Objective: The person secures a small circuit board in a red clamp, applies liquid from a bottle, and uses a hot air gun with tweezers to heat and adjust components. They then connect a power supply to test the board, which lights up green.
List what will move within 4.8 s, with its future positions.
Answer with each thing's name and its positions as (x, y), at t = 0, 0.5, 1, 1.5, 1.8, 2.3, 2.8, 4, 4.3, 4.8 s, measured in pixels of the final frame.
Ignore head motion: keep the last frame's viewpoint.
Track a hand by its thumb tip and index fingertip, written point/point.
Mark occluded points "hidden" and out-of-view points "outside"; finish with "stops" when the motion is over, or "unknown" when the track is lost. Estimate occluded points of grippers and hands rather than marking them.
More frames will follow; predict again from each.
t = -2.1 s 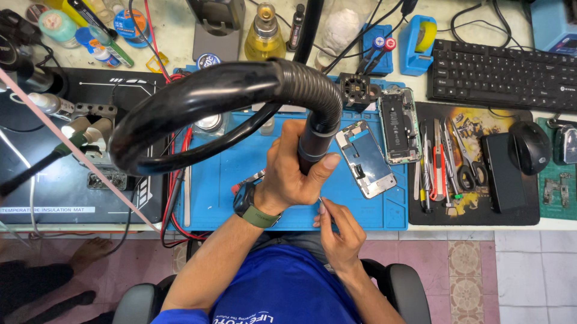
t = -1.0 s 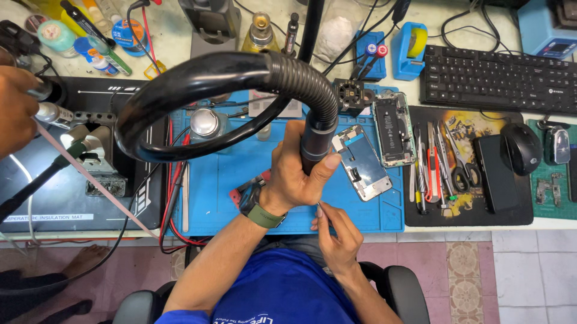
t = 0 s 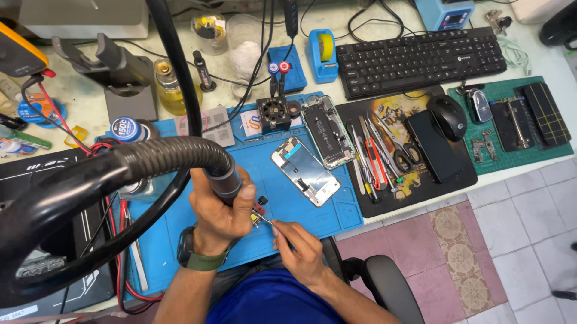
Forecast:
black hot air gun with hose: (227, 183) (221, 186) (225, 181) (229, 184) (220, 190) (219, 179) (228, 177) (215, 178) stops
left hand: (252, 183)/(225, 162) (248, 184)/(230, 170) (249, 180)/(224, 156) (251, 190)/(231, 173) (242, 189)/(217, 160) (243, 187)/(224, 168) (249, 187)/(227, 166) (238, 184)/(219, 168) stops

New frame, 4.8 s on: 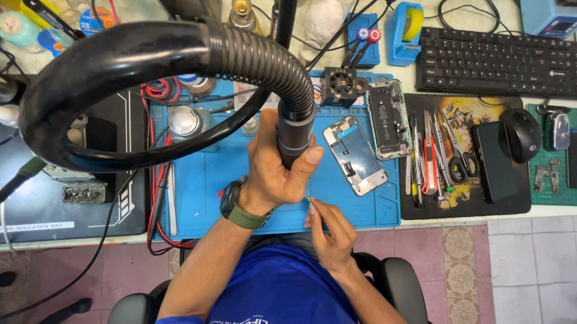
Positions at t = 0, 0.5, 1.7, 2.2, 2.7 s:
black hot air gun with hose: (295, 138) (294, 137) (296, 138) (298, 142) (305, 147)
left hand: (321, 151)/(298, 128) (319, 148)/(297, 127) (321, 149)/(298, 125) (323, 153)/(300, 127) (330, 160)/(309, 127)

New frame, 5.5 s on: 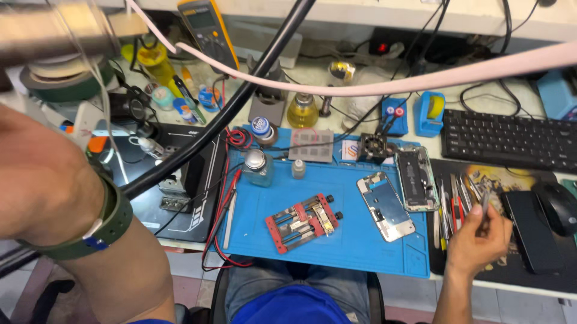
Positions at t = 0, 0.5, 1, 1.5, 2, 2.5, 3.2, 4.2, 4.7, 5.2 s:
black hot air gun with hose: (18, 40) (5, 47) outside (217, 143) (228, 33) (244, 56) (258, 31) (245, 55) stops
metal tweezers: (484, 207) (487, 208) (483, 208) (480, 210) (478, 209) (476, 211) (477, 210) (478, 208) (472, 209) (462, 197)
right hand: (477, 210)/(482, 206) (478, 210)/(483, 209) (476, 210)/(482, 207) (474, 211)/(481, 208) (471, 210)/(479, 206) (469, 211)/(476, 205) (471, 209)/(477, 205) (471, 209)/(481, 202) (463, 213)/(472, 208) (457, 206)/(460, 204)

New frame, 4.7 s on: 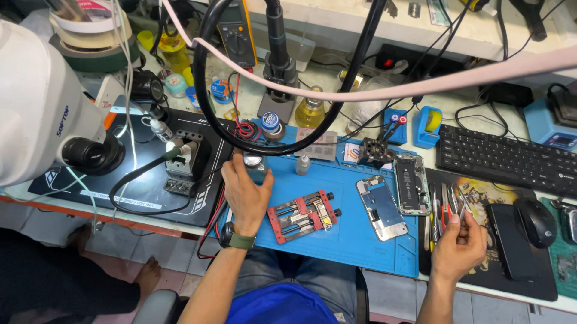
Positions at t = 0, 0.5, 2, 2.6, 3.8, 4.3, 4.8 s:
metal tweezers: (463, 213) (454, 202) hidden hidden hidden hidden hidden
small black cooling fan with green light: (373, 153) (373, 153) (374, 152) (375, 177) (361, 210) (365, 208) (360, 202)
left hand: (271, 172)/(243, 153) (271, 176)/(234, 149) (298, 236)/(288, 190) (293, 230)/(286, 186) (301, 228)/(302, 175) stops
right hand: (455, 216)/(462, 213) (449, 211)/(452, 209) (360, 160)/(389, 142) (362, 183)/(388, 155) (357, 221)/(368, 179) (358, 211)/(374, 185) (356, 208)/(370, 181)

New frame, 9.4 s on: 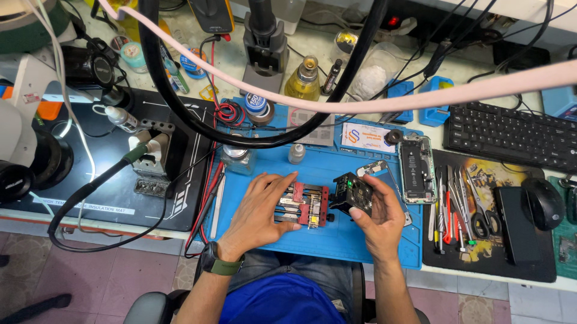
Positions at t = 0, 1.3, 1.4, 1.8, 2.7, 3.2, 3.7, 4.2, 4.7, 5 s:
left hand: (297, 230)/(294, 173) (294, 235)/(299, 189) (293, 235)/(298, 188) (294, 236)/(296, 189) (291, 240)/(293, 191) (292, 236)/(295, 189) (296, 234)/(299, 186) stops
right hand: (351, 210)/(368, 176) (349, 214)/(369, 184) (350, 213)/(369, 184) (347, 214)/(367, 186) (349, 212)/(371, 187) (349, 214)/(372, 187) (350, 214)/(373, 187) stops

